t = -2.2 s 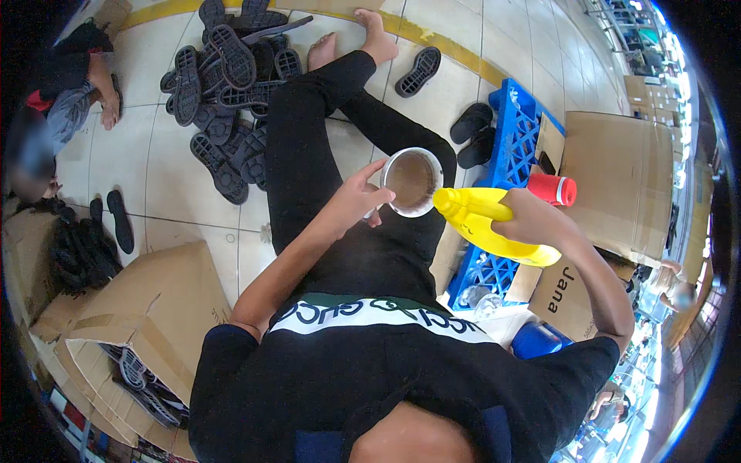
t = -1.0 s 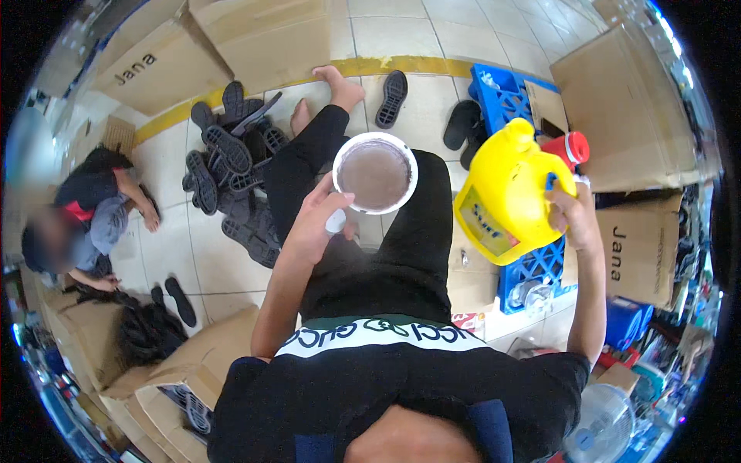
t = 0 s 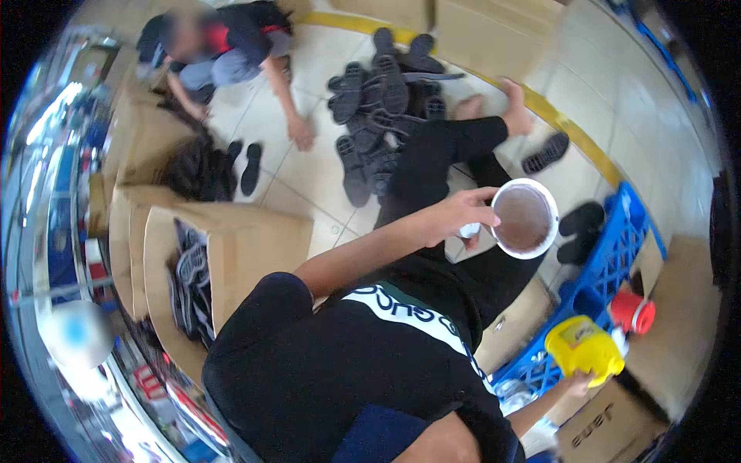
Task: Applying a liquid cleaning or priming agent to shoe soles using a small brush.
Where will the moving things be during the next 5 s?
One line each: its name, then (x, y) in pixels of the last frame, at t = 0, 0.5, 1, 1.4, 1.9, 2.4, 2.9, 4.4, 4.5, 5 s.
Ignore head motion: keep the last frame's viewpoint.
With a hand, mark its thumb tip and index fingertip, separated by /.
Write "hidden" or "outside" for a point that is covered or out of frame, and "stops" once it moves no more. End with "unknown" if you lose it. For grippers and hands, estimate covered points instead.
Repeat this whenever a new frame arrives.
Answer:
white plastic cup: (523, 218) (411, 148) (334, 138) (311, 153) (292, 158) (298, 163) (298, 163) (298, 163) (298, 163) hidden
yellow plastic jug: (584, 350) (581, 335) (582, 344) stops
small white jug cap: (469, 228) (374, 186) (324, 173) (311, 183) (295, 185) (327, 171) (496, 257) (620, 358) stops
left hand: (494, 219)/(503, 201) (392, 163)/(401, 146) (320, 157)/(322, 153) (307, 167)/(308, 164) (306, 170)/(303, 159) (325, 150)/(343, 146) (536, 232)/(520, 280) (486, 198)/(489, 212) (489, 199)/(492, 213) (489, 187)/(505, 205)
right hand: (587, 319)/(589, 312) (580, 284)/(580, 281) (562, 283)/(565, 285) (565, 279)/(569, 286) (556, 367)/(554, 380) (509, 294)/(501, 286) (529, 287)/(539, 274) (618, 360)/(627, 357) (617, 359)/(627, 354) (615, 359)/(618, 358)

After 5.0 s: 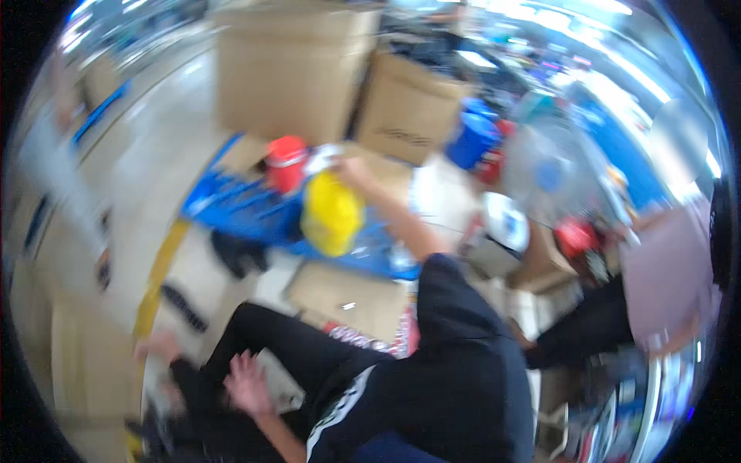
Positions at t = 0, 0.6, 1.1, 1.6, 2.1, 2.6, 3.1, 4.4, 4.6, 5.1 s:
yellow plastic jug: (331, 212) (331, 212) (331, 212) (331, 212) (331, 212) (327, 210) (311, 224) (331, 200) (341, 183) (353, 188)
small white jug cap: (324, 170) (326, 169) (324, 168) (324, 172) (330, 170) hidden hidden (345, 152) (346, 139) (366, 145)
left hand: (226, 378)/(236, 357) (225, 384)/(236, 365) (229, 386)/(234, 367) (230, 386)/(235, 369) (302, 279)/(296, 268) (353, 229)/(341, 222) (282, 298)/(283, 287) (267, 366)/(270, 361) (255, 401)/(252, 395) (263, 406)/(258, 403)
right hand: (331, 171)/(331, 166) (320, 175)/(321, 164) (326, 165)/(334, 165) (334, 159)/(338, 157) (325, 176)/(323, 170) (317, 178)/(329, 172) (318, 206)/(336, 202) (347, 176)/(347, 181) (351, 169)/(350, 171) (350, 229)/(356, 226)

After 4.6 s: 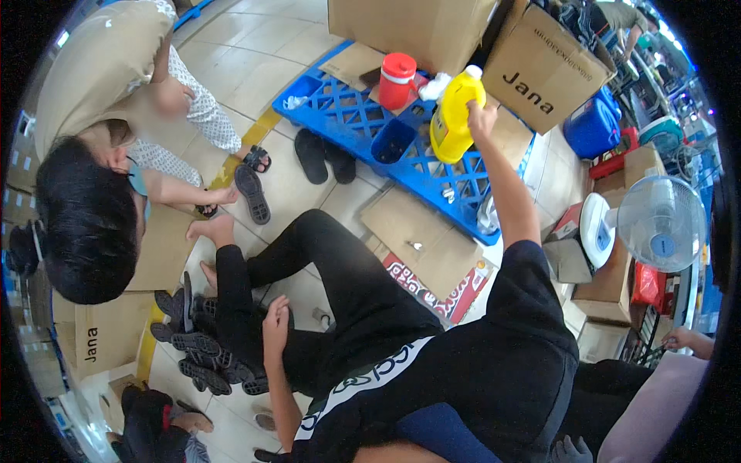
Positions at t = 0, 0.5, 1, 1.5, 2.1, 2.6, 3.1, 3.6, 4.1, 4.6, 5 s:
yellow plastic jug: (457, 116) (470, 125) stops
small white jug cap: (474, 72) (495, 85) stops
small metal clip brush: (448, 193) (448, 193) (448, 193) (443, 187) (232, 384) (219, 442) (199, 435) hidden hidden hidden hidden
left hand: (288, 308)/(289, 301) (295, 314)/(292, 309) (296, 316)/(293, 310) (296, 315)/(292, 308) (245, 354)/(248, 344) (220, 439)/(220, 432) (206, 440)/(206, 437) (243, 359)/(242, 356) (255, 340)/(238, 352) stops
right hand: (472, 105)/(471, 107) (452, 167)/(459, 166) (420, 249)/(425, 243) (442, 192)/(446, 191) (253, 351)/(244, 345) (283, 308)/(277, 302) (307, 267)/(307, 263) (305, 270)/(303, 266) (305, 266)/(303, 262) (308, 250)/(305, 251) (373, 211)/(373, 207)

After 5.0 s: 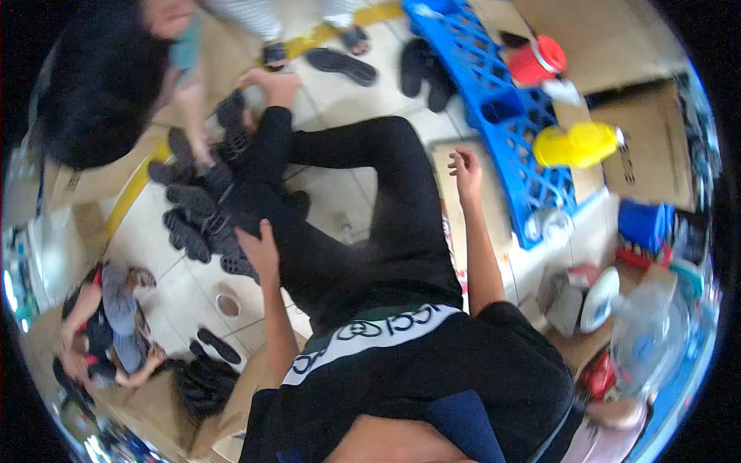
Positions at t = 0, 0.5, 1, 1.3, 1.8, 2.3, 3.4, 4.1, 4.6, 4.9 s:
small metal clip brush: (471, 206) (471, 206) (471, 205) (455, 200) (457, 195) hidden (374, 142) (363, 143) (361, 148) (286, 224)
black rubber shoe sole: hidden hidden hidden hidden hidden hidden hidden (230, 206) (226, 271) (240, 248)
left hand: (264, 221)/(237, 225) (271, 217)/(242, 220) (273, 215)/(243, 222) (269, 218)/(241, 223) (267, 217)/(240, 220) (279, 207)/(249, 218) (250, 234)/(243, 248) (249, 215)/(234, 229) (241, 291)/(242, 269) (261, 305)/(262, 256)
right hand: (457, 156)/(457, 152) (473, 209)/(476, 205) (472, 197)/(473, 200) (463, 199)/(459, 200) (461, 191)/(457, 190) (496, 57)/(485, 53) (408, 126)/(400, 123) (398, 128)/(392, 124) (392, 129)/(385, 125) (340, 167)/(320, 154)

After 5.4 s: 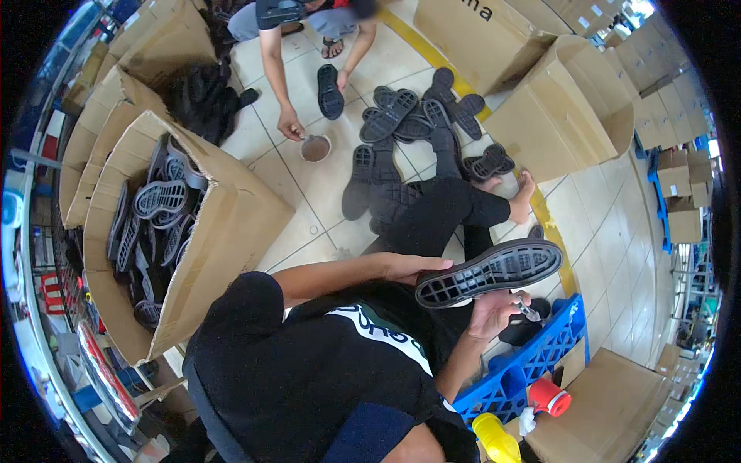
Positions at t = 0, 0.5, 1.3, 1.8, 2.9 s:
small metal clip brush: (527, 310) (489, 297) (511, 274) (525, 309) (383, 176)
black rubber shoe sole: (489, 273) (386, 231) (182, 277) (197, 224) (219, 185)
left hand: (448, 263)/(458, 283) (365, 285)/(387, 244) (195, 322)/(214, 264) (192, 273)/(234, 225) (199, 238)/(250, 200)
right hand: (517, 311)/(523, 299) (478, 304)/(483, 281) (506, 287)/(507, 262) (519, 322)/(524, 298) (394, 189)/(390, 175)

